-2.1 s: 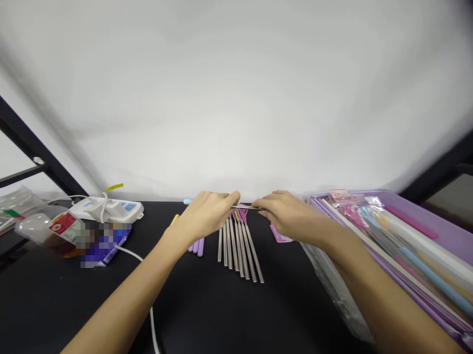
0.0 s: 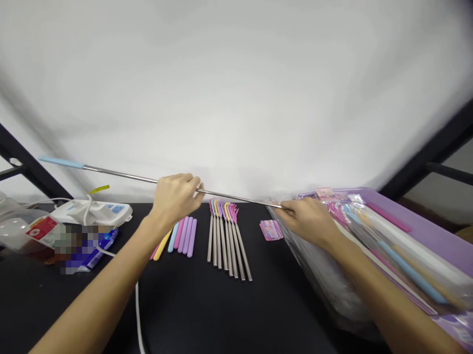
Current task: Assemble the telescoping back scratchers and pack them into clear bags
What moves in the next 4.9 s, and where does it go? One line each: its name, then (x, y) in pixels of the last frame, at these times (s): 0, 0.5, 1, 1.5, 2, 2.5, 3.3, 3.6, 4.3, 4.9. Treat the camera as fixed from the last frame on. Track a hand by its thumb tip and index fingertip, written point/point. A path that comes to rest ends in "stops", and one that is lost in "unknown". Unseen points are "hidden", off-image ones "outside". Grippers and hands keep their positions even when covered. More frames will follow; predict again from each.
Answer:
light blue telescoping back scratcher: (181, 186) (163, 191) (169, 189) (204, 197) (216, 205) (231, 205) (232, 214) (223, 197) (207, 191) (168, 192)
left hand: (207, 188)/(202, 194) (210, 196)/(206, 204) (183, 188)/(182, 195) (203, 194)/(199, 202) (194, 200)/(193, 205) (195, 201)/(196, 201) (222, 212)/(227, 218) (192, 196)/(194, 202) (196, 190)/(194, 193) (217, 197)/(213, 203)
right hand: (271, 204)/(281, 220) (262, 210)/(275, 220) (270, 209)/(287, 217) (272, 208)/(284, 217) (273, 210)/(283, 217) (275, 207)/(281, 215) (246, 215)/(248, 222) (265, 204)/(265, 209) (282, 206)/(286, 215) (274, 205)/(281, 219)

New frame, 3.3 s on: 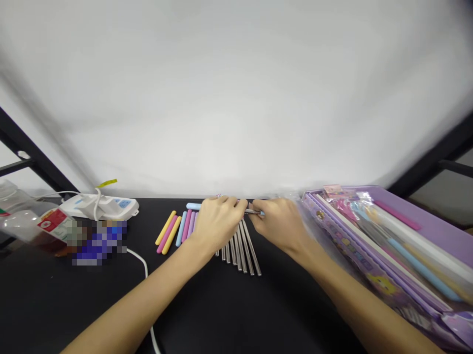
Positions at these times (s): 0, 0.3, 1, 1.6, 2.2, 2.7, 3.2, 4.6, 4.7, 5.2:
light blue telescoping back scratcher: (239, 209) (231, 192) (214, 186) (176, 186) (207, 193) (222, 191) (241, 196) (198, 191) (195, 187) (217, 186)
left hand: (230, 207)/(234, 213) (199, 191)/(201, 196) (203, 185)/(201, 187) (225, 192)/(221, 198) (214, 191)/(213, 197) (195, 184)/(195, 192) (202, 188)/(199, 195) (192, 183)/(189, 190) (192, 181)/(187, 189) (196, 181)/(190, 187)
right hand: (254, 210)/(256, 217) (273, 200)/(273, 205) (290, 202)/(293, 211) (282, 200)/(289, 214) (281, 201)/(283, 210) (282, 194)/(291, 205) (275, 197)/(278, 205) (284, 190)/(293, 203) (283, 190)/(292, 202) (280, 188)/(289, 202)

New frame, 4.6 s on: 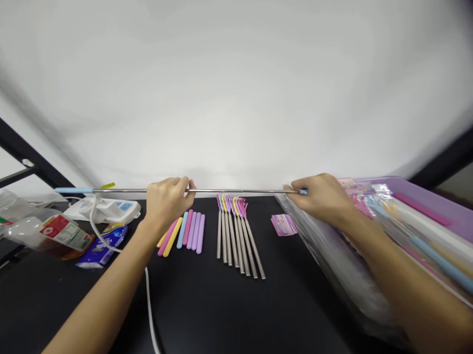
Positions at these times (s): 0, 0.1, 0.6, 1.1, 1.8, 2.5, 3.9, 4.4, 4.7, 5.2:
light blue telescoping back scratcher: (195, 191) (191, 187) (215, 185) (231, 195) (246, 205) (243, 203) (257, 205) (258, 206) (257, 206) (273, 202)
left hand: (189, 182)/(186, 190) (188, 181)/(184, 189) (192, 181)/(187, 187) (205, 191)/(201, 197) (228, 207)/(229, 210) (234, 207)/(237, 204) (248, 213)/(248, 220) (248, 215)/(250, 220) (247, 215)/(250, 220) (272, 220)/(281, 227)
right hand: (287, 186)/(298, 199) (286, 185)/(296, 199) (282, 184)/(292, 199) (272, 195)/(276, 203) (264, 203)/(266, 208) (314, 215)/(309, 209) (316, 210)/(307, 205) (317, 210)/(308, 205) (309, 210)/(306, 203) (269, 192)/(269, 189)

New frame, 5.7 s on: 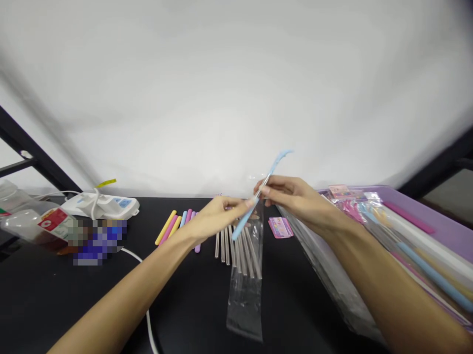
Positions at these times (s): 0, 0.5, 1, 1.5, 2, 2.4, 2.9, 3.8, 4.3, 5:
light blue telescoping back scratcher: (260, 192) (263, 231) (279, 223) (277, 214) (279, 209) (279, 206) (279, 207) (260, 203) (238, 195) (212, 184)
long clear plastic bag: (248, 264) (210, 191) (204, 182) (207, 182) (202, 183) (201, 183) (204, 184) (221, 189) (208, 184) (215, 186)
left hand: (254, 203)/(259, 209) (225, 189)/(218, 170) (221, 180)/(212, 168) (218, 178)/(208, 169) (214, 177)/(204, 170) (214, 177)/(204, 169) (213, 176)/(199, 167) (234, 187)/(224, 174) (221, 179)/(214, 168) (231, 190)/(227, 182)
right hand: (261, 189)/(258, 194) (277, 235)/(270, 233) (295, 227)/(287, 228) (286, 219)/(279, 216) (288, 215)/(283, 209) (289, 213)/(285, 207) (286, 212)/(282, 210) (269, 208)/(273, 206) (282, 217)/(274, 208) (265, 224)/(259, 218)

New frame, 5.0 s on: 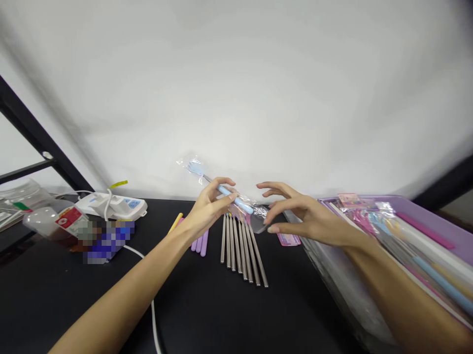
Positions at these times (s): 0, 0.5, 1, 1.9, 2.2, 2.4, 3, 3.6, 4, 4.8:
light blue telescoping back scratcher: (220, 188) (226, 191) (229, 193) (257, 258) (254, 294) (257, 301) (258, 302) stops
long clear plastic bag: (222, 190) (226, 192) (224, 187) (260, 263) (255, 288) (258, 290) stops
left hand: (239, 195)/(235, 187) (245, 200)/(236, 195) (257, 225)/(249, 203) (236, 206)/(232, 179) (250, 234)/(252, 187) (256, 244)/(260, 195) (256, 248)/(262, 200) (256, 250)/(262, 201) stops
right hand: (272, 229)/(266, 224) (276, 235)/(266, 229) (257, 221)/(253, 206) (282, 278)/(280, 267) (295, 243)/(281, 219) (298, 247)/(285, 226) (297, 244)/(286, 226) (298, 245)/(284, 226) (298, 243)/(285, 226) (296, 242)/(277, 225)

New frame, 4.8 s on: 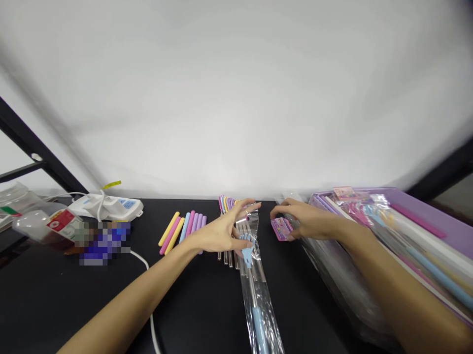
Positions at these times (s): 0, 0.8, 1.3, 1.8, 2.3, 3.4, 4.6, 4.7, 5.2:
light blue telescoping back scratcher: (255, 301) (254, 301) (254, 301) (254, 301) (254, 299) (253, 300) (231, 293) stops
long clear plastic bag: (256, 289) (256, 289) (255, 290) (256, 290) (255, 289) (255, 290) (233, 287) stops
small pink label card: (282, 228) (280, 225) (280, 225) (279, 223) (278, 225) (263, 206) (259, 211) (259, 212) (256, 217)
left hand: (254, 249)/(260, 200) (253, 248)/(259, 201) (253, 249)/(261, 203) (252, 248)/(259, 202) (252, 247)/(259, 201) (253, 247)/(256, 197) (254, 239)/(262, 228) stops
right hand: (293, 237)/(274, 221) (289, 233)/(274, 220) (287, 230)/(272, 218) (286, 238)/(272, 210) (286, 232)/(271, 216) (269, 207)/(265, 203) (263, 209)/(249, 197) (263, 211)/(251, 195) (261, 214)/(256, 212)

